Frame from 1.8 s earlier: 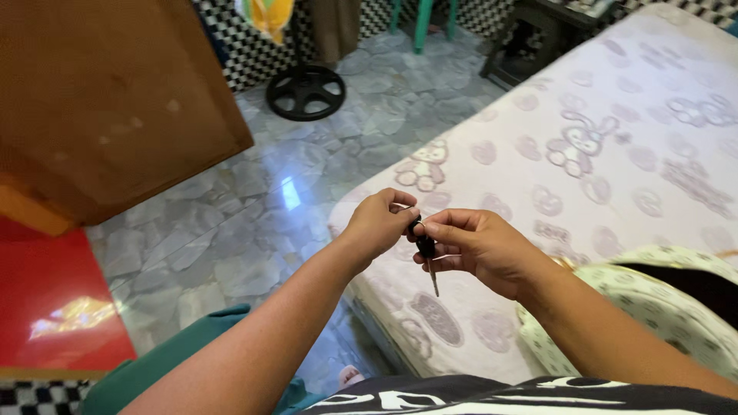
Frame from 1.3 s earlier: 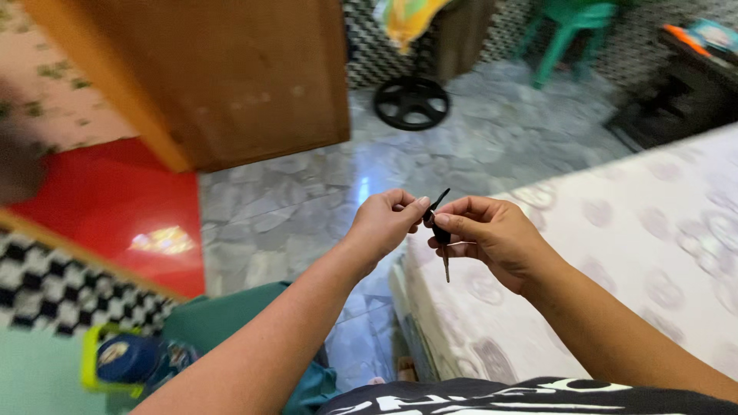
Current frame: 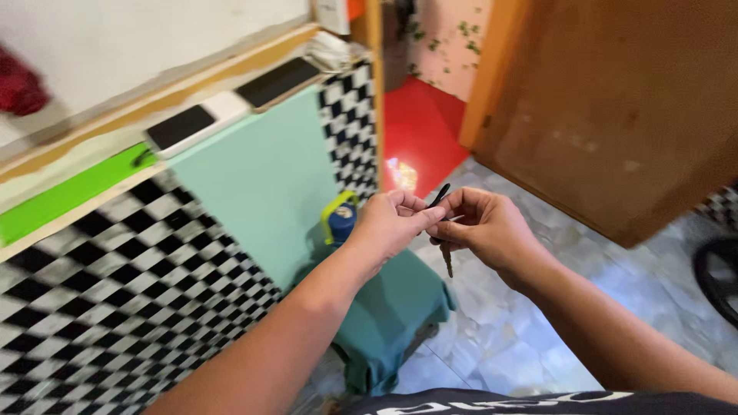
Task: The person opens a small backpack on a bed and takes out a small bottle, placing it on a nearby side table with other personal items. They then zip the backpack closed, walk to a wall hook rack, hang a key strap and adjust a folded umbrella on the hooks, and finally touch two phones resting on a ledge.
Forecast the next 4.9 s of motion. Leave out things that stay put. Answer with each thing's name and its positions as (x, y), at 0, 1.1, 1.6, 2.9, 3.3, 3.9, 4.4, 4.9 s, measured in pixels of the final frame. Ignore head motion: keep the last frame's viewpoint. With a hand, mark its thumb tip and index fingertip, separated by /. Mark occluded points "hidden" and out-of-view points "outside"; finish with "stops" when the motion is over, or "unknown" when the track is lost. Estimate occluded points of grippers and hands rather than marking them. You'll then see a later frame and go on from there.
black-headed key with black strap: (444, 239) (220, 131) (119, 9) hidden outside outside outside outside
left hand: (440, 212)/(427, 211) (200, 117)/(198, 118) outside outside outside outside outside outside
right hand: (435, 225)/(439, 220) (204, 137)/(205, 108) outside unknown

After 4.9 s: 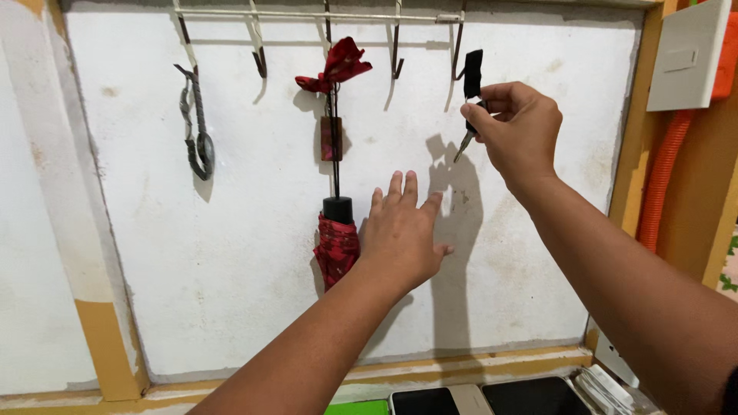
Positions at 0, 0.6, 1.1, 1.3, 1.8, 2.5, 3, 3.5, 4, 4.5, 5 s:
black-headed key with black strap: (473, 116) (474, 111) (478, 102) (481, 84) (473, 64) (459, 92) (461, 100) stops
red patterned folded umbrella: (337, 258) (337, 258) (337, 258) (337, 258) (337, 258) (337, 258) (337, 258) (352, 284) (349, 278) (351, 269) (355, 244)
left hand: (450, 252)/(436, 194) (448, 260)/(432, 205) (442, 252)/(426, 198) (439, 252)/(421, 198) (429, 256)/(414, 201) (413, 262)/(395, 211) (388, 257)/(372, 214) (359, 242)/(331, 205) (357, 242)/(320, 196) (361, 235)/(320, 187) (362, 202)/(317, 154)
right hand: (469, 106)/(479, 97) (470, 104)/(480, 98) (474, 94)/(485, 88) (478, 76)/(488, 72) (473, 57)/(484, 51) (461, 86)/(471, 79) (464, 67)/(487, 78) (347, 101)/(354, 107) (337, 103)/(351, 109) (361, 75)/(363, 96) (356, 80)/(360, 100)

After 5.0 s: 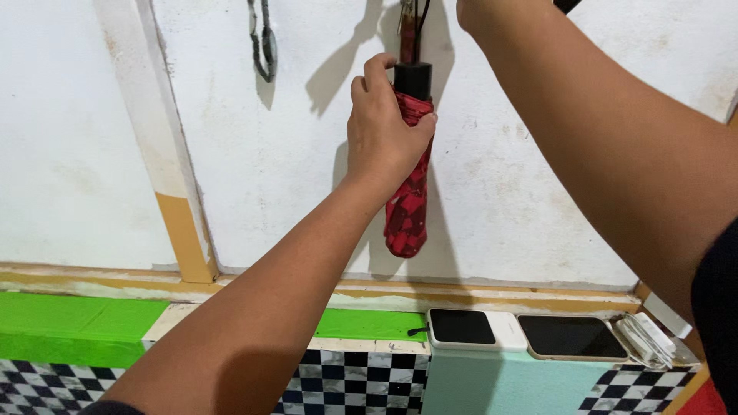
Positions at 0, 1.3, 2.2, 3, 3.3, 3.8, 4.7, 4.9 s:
red patterned folded umbrella: (409, 168) (394, 197) (400, 194) (423, 188) (427, 184) (419, 185) (413, 191) (407, 191)
keychain with brown and pink fob: (408, 32) (420, 10) outside (518, 25) (502, 12) (484, 28) (475, 37) (479, 30)
left hand: (430, 119)/(389, 60) (412, 149)/(370, 98) (420, 147)/(380, 94) (446, 141)/(407, 90) (447, 140)/(410, 91) (440, 143)/(389, 81) (433, 148)/(390, 98) (427, 148)/(381, 96)
right hand: outside outside outside outside outside outside outside/(494, 5) (455, 13)/(466, 18)

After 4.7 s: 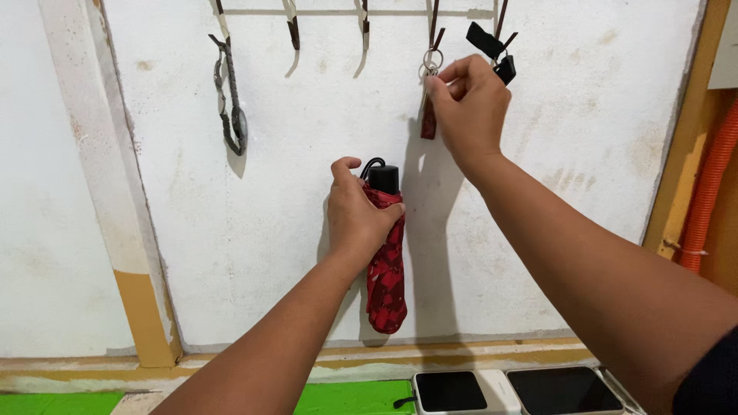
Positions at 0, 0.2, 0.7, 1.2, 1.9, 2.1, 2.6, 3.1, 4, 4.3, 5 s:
red patterned folded umbrella: (386, 251) (379, 252) (340, 255) (265, 272) (186, 308) (190, 317) (208, 319) (245, 287) (339, 272) (370, 271) (413, 259)
gray wristwatch: (231, 104) (231, 104) (231, 104) (231, 104) (229, 100) (237, 101) (229, 98) (219, 68) (373, 107) (415, 106) (439, 83)
left hand: (401, 209)/(356, 164) (395, 209)/(347, 163) (353, 212)/(302, 171) (279, 224)/(222, 183) (203, 251)/(125, 211) (208, 260)/(131, 220) (226, 261)/(157, 223) (262, 238)/(202, 198) (357, 223)/(309, 182) (390, 224)/(344, 181) (431, 215)/(387, 172)
right hand: (433, 78)/(442, 82) (408, 89)/(418, 94) (338, 119)/(347, 123) (240, 79)/(247, 89) (227, 70)/(243, 72) (232, 72)/(243, 77) (232, 65)/(234, 64) (211, 22)/(215, 17) (367, 69)/(369, 58) (408, 65)/(411, 54) (441, 40)/(443, 27)

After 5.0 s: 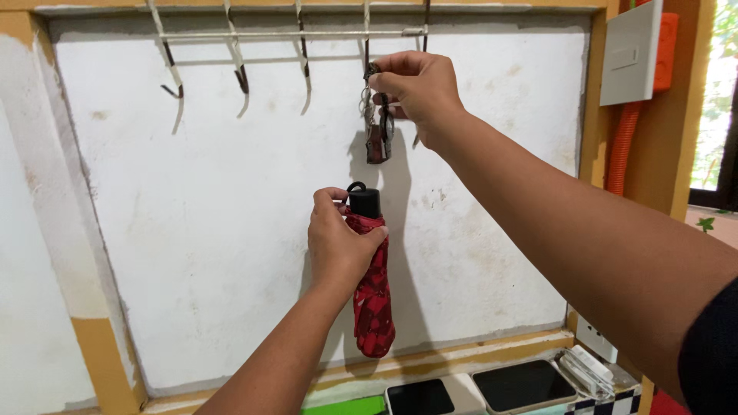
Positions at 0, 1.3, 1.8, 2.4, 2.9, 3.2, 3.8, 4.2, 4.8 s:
red patterned folded umbrella: (371, 274) (359, 284) (338, 287) (335, 287) (335, 282) (332, 277) (320, 279) (300, 291) (297, 284)
gray wristwatch: (378, 118) (342, 104) (310, 95) (319, 129) (317, 132) (315, 135) (303, 121) stops
left hand: (384, 232)/(341, 197) (373, 242)/(330, 207) (355, 245)/(312, 212) (350, 244)/(307, 212) (352, 239)/(307, 207) (345, 234)/(300, 204) (333, 235)/(286, 210) (321, 248)/(274, 231) (313, 239)/(264, 224)
right hand: (375, 82)/(376, 71) (329, 65)/(334, 58) (298, 56)/(304, 59) (323, 101)/(324, 98) (327, 118)/(329, 111) (328, 122)/(331, 117) (297, 162)/(299, 161) (288, 201)/(294, 203) (258, 144)/(260, 144)

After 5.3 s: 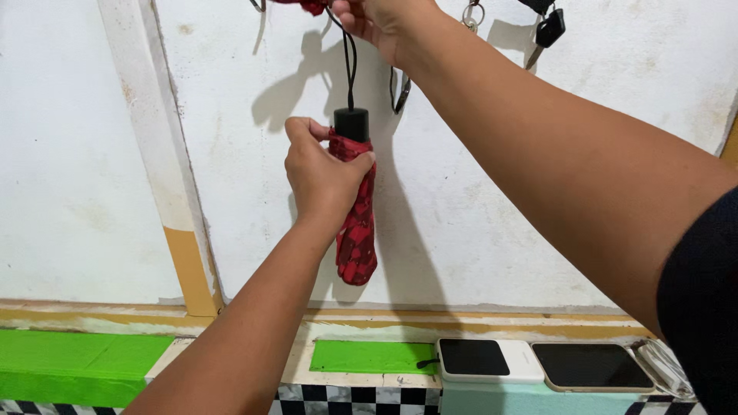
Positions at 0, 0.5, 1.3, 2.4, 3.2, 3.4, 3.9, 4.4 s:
red patterned folded umbrella: (356, 199) (355, 182) (352, 216) (355, 228) (363, 261) (363, 261) (363, 261) hidden
left hand: (373, 157)/(323, 134) (372, 137)/(321, 114) (364, 167)/(316, 149) (361, 186)/(326, 157) (483, 322)/(464, 275) (487, 351)/(467, 300) (479, 409)/(461, 357) (473, 413)/(453, 369)

